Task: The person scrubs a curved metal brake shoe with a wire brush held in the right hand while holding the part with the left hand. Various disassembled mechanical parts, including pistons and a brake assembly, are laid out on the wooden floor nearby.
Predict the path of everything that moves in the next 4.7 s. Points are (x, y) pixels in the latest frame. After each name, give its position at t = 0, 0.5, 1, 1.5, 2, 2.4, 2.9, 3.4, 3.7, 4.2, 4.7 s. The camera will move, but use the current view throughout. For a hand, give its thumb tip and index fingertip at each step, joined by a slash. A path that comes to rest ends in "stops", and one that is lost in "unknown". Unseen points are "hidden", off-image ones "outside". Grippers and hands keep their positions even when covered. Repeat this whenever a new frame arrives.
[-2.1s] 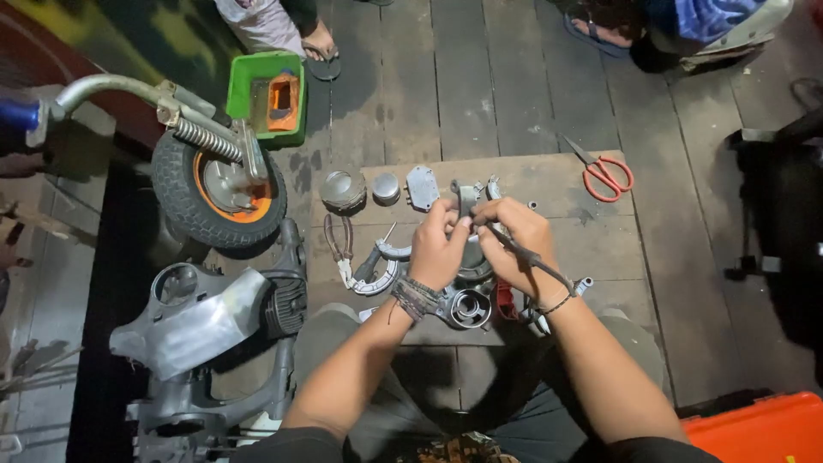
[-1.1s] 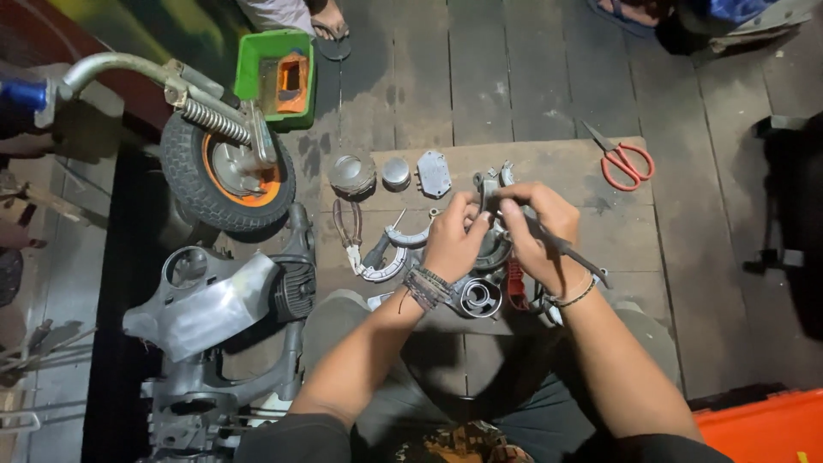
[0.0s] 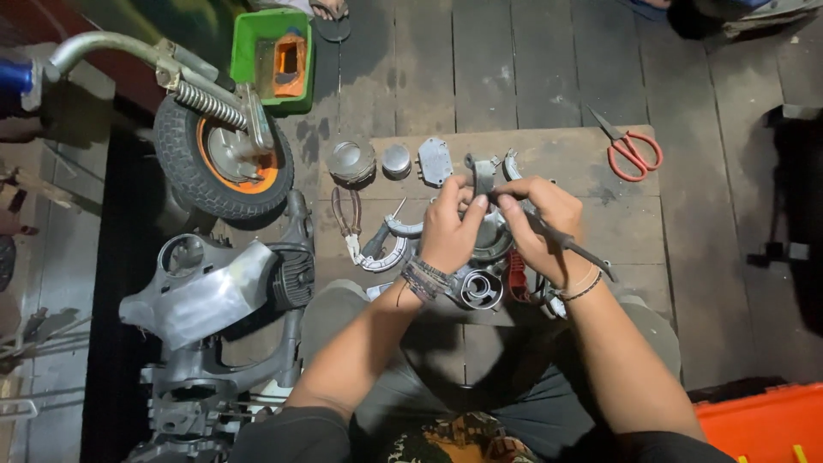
left hand: (481, 198)/(471, 184) (484, 202)/(474, 186) (483, 208)/(479, 192) (484, 207)/(485, 196) (472, 197)/(468, 186) (477, 196)/(469, 183) (479, 197)/(473, 187) (481, 200)/(475, 187) (474, 192)/(469, 182) (479, 200)/(473, 186) (472, 196)/(465, 180)

